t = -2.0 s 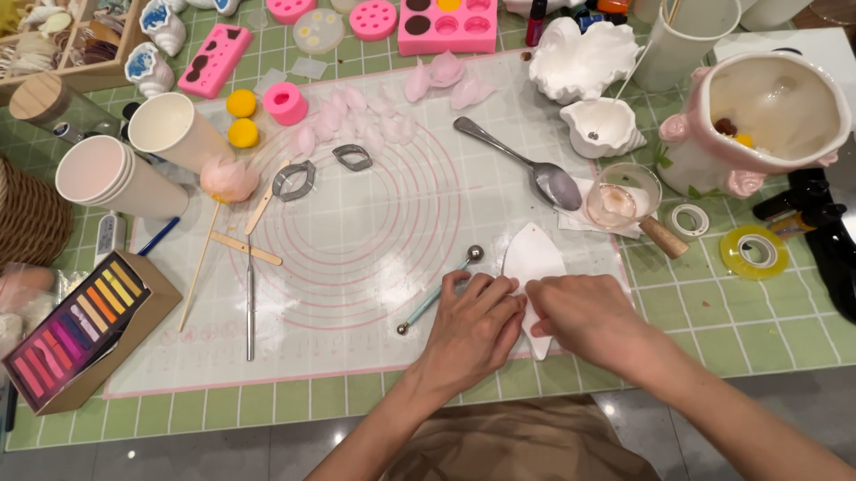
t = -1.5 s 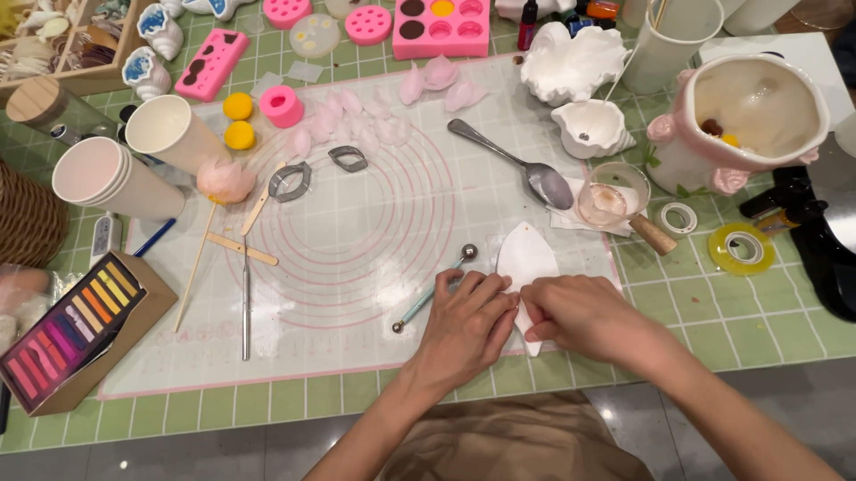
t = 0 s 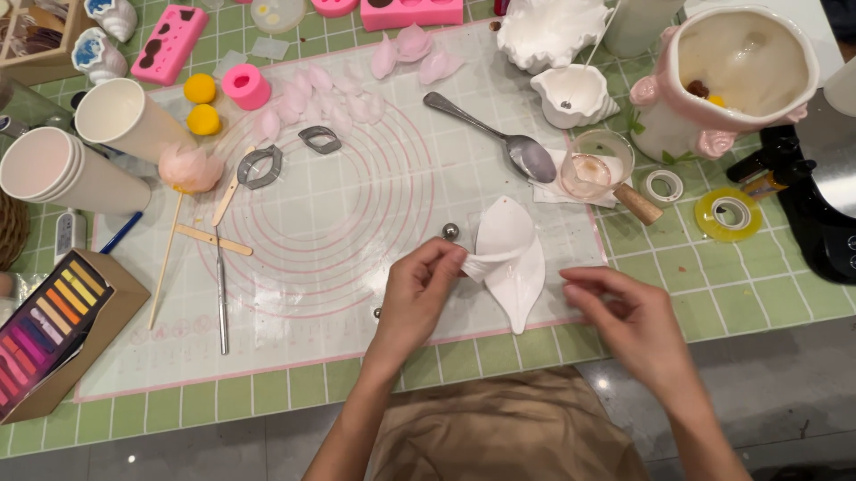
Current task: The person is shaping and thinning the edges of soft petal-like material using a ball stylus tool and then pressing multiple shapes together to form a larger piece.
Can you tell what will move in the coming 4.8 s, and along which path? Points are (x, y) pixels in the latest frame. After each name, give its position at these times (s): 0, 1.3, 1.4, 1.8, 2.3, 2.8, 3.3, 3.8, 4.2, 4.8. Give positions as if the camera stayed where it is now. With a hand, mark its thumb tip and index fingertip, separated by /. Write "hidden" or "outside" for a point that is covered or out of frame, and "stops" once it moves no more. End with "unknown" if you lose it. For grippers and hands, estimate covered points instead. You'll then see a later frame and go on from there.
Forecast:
white leaf-shaped veiner half with a small dot: (492, 261) (290, 313) (299, 318) stops
teal ball stylus tool: (447, 237) (447, 237) (447, 237) (447, 237) (447, 237) (447, 237) (447, 237) (425, 251) (518, 302) (514, 306)
translucent pale pink petal: hidden (521, 285) (521, 285) (517, 290) (534, 286) (554, 281) (569, 284) stops
left hand: (461, 256)/(467, 266) (367, 338)/(341, 319) (387, 321)/(372, 304) (513, 318)/(505, 271) (535, 325)/(521, 307) (537, 300)/(543, 292) (533, 300)/(527, 303) (414, 275)/(409, 271) (507, 317)/(489, 319) (509, 317)/(495, 301)
right hand: (573, 292)/(561, 277) (514, 268)/(518, 264) (515, 265)/(520, 264) (533, 265)/(532, 275) (582, 271)/(567, 272) (628, 257)/(532, 221) (651, 245)/(553, 209) (615, 234)/(555, 212) (601, 238)/(536, 219) (605, 234)/(531, 223)

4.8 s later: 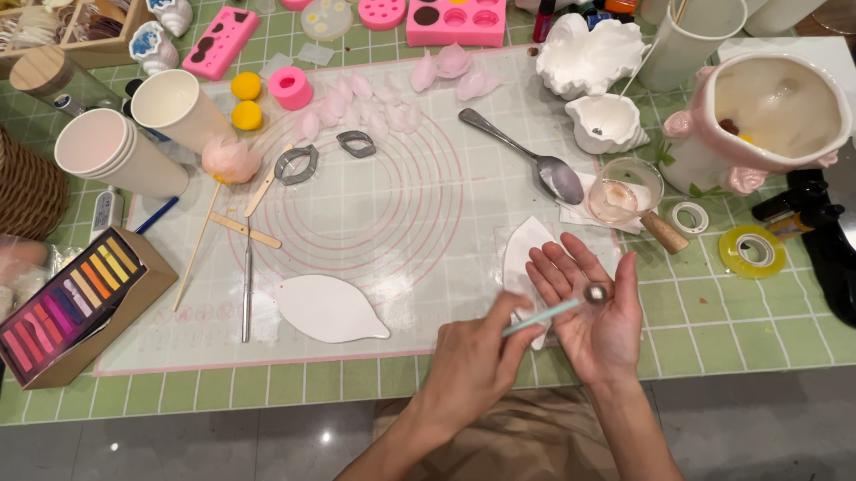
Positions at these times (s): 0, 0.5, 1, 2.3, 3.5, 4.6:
teal ball stylus tool: (542, 317) (535, 303) (533, 318) (530, 297) (461, 282) (461, 282)
translucent pale pink petal: (590, 299) (581, 293) (583, 291) (575, 284) (525, 290) (521, 303)
left hand: (537, 326)/(524, 309) (527, 318)/(509, 314) (521, 333)/(508, 327) (524, 305)/(503, 316) (522, 273)/(508, 277) (510, 303)/(515, 293)
right hand: (635, 256)/(563, 239) (638, 255)/(578, 236) (625, 248)/(567, 232) (610, 248)/(567, 234) (536, 293)/(511, 234) (532, 308)/(511, 313)

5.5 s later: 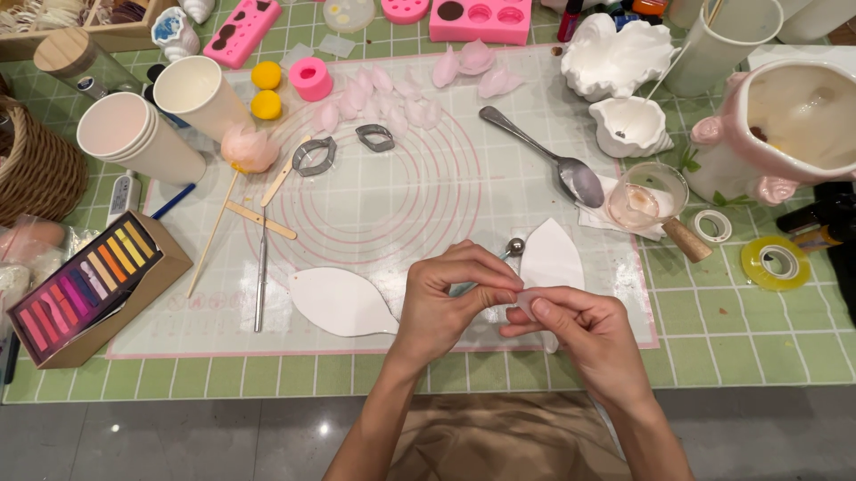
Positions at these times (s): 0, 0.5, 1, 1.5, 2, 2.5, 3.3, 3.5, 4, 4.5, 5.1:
thick white leaf-shaped veiner half: (552, 261) (552, 261) (552, 261) (552, 261) (533, 272) (530, 268) (538, 285) (552, 284) (541, 277) (535, 283) (480, 264)
translucent pale pink petal: (528, 301) (522, 282) (479, 273) (312, 114) (341, 111) (321, 118) stops
left hand: (512, 296)/(513, 285) (499, 276)/(505, 266) (459, 267)/(463, 259) (310, 83)/(315, 84) (338, 95)/(337, 97) (365, 162)/(371, 153) (367, 226)/(386, 214) (366, 225)/(384, 213) (367, 226)/(387, 215) (366, 230)/(393, 213) (384, 213)/(385, 214)
right hand: (541, 305)/(519, 298) (537, 303)/(522, 277) (494, 281)/(480, 268) (554, 276)/(571, 233) (532, 318)/(590, 261) (565, 291)/(579, 249) (587, 282)/(572, 265) (594, 280)/(574, 256) (594, 268)/(562, 241) (585, 272)/(554, 247) (542, 247)/(504, 228)

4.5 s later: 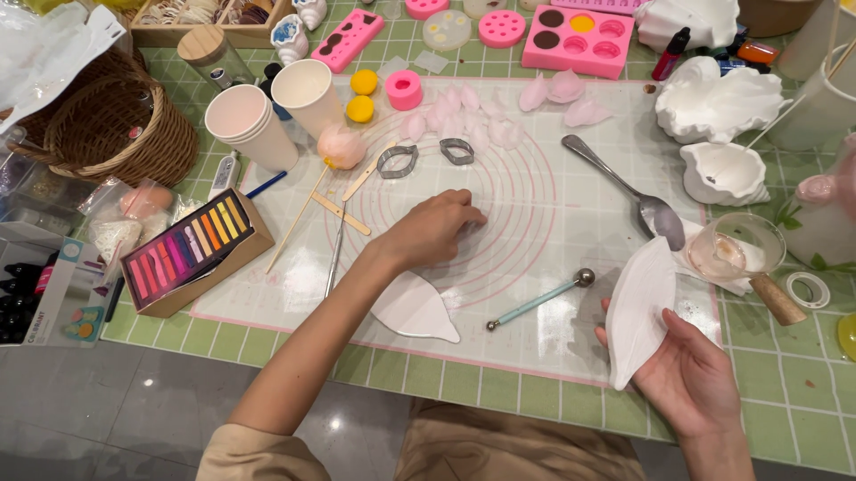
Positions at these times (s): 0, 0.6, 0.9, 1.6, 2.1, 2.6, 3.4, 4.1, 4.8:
white leaf-shaped veiner half with a small dot: (415, 307) (415, 307) (415, 307) (415, 307) (415, 307) (415, 307) (479, 283) (565, 294) (596, 285)
thick white leaf-shaped veiner half: (641, 311) (601, 282) (584, 265) (666, 230) (662, 228) (663, 228) (614, 247) (598, 260) (582, 274)
thin translucent pale pink petal: hidden (473, 236) (560, 277) (608, 259) (611, 265) (617, 271) (594, 280) hidden hidden
left hand: (450, 237)/(478, 225) (475, 224)/(475, 224) (544, 277)/(544, 270) (594, 267)/(589, 269) (600, 277)/(581, 284) (396, 284)/(377, 275) (458, 284)/(455, 246) (593, 291)/(611, 291) (608, 265)/(636, 259)
right hand: (672, 314)/(637, 283) (633, 281)/(590, 256) (610, 264)/(573, 248) (648, 260)/(632, 215) (621, 271)/(637, 221) (629, 273)/(646, 217) (657, 252)/(601, 226) (694, 255)/(572, 240) (696, 255)/(568, 243)

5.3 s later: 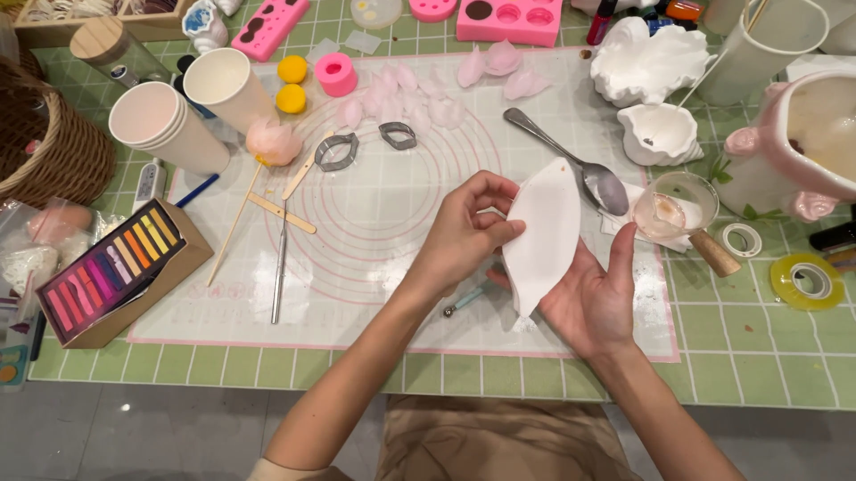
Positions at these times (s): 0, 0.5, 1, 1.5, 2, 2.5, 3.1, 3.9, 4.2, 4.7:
white leaf-shaped veiner half with a small dot: (542, 235) (542, 237) (542, 244) (503, 138) (510, 141) (514, 141) (525, 150) (550, 146) (551, 146) (560, 152)
thick white leaf-shaped veiner half: (536, 246) (537, 242) (538, 246) (503, 144) (505, 145) (512, 145) (525, 155) (550, 148) (548, 145) (557, 149)
left hand: (523, 228)/(520, 199) (526, 234)/(521, 206) (524, 243)/(492, 200) (499, 134)/(506, 136) (504, 141)/(510, 145) (509, 157)/(509, 157) (524, 173)/(525, 165) (533, 182)/(533, 172) (520, 178)/(524, 163) (530, 182)/(530, 170)
right hand: (642, 227)/(532, 211) (534, 270)/(535, 219) (535, 272)/(539, 228) (506, 179)/(540, 106) (515, 170)/(511, 148) (519, 175)/(512, 151) (524, 179)/(521, 176) (558, 154)/(540, 160) (532, 170)/(527, 168) (544, 165)/(540, 162)

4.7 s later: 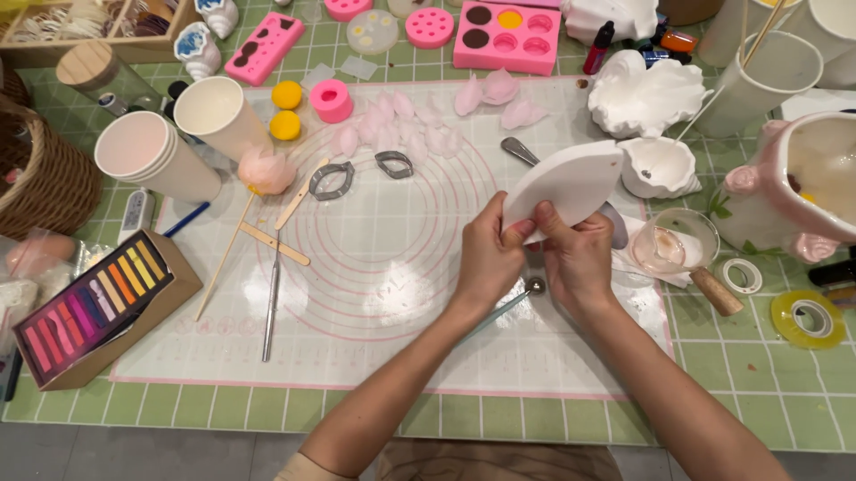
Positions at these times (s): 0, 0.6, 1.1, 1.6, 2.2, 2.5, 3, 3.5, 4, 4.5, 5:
white leaf-shaped veiner half with a small dot: (562, 188) (571, 180) (571, 186) (556, 183) (566, 189) (574, 188) (568, 185) (565, 184) (585, 224) (584, 317) (595, 317)
thick white leaf-shaped veiner half: (559, 186) (569, 180) (569, 186) (555, 183) (563, 189) (571, 188) (566, 185) (564, 184) (582, 224) (580, 316) (591, 316)
left hand: (532, 218)/(531, 205) (532, 218)/(524, 212) (538, 226)/(533, 209) (528, 224)/(528, 215) (537, 225)/(531, 233) (542, 224)/(529, 234) (539, 223)/(532, 230) (534, 226)/(534, 221) (559, 264)/(564, 274) (568, 350)/(566, 361) (574, 343)/(579, 357)
right hand: (546, 202)/(542, 198) (557, 194)/(552, 194) (561, 197)/(554, 194) (543, 206)/(536, 196) (555, 206)/(553, 200) (560, 205)/(552, 201) (552, 204)/(551, 198) (547, 203)/(545, 199) (571, 245)/(562, 246) (585, 327)/(565, 324) (594, 329)/(572, 331)

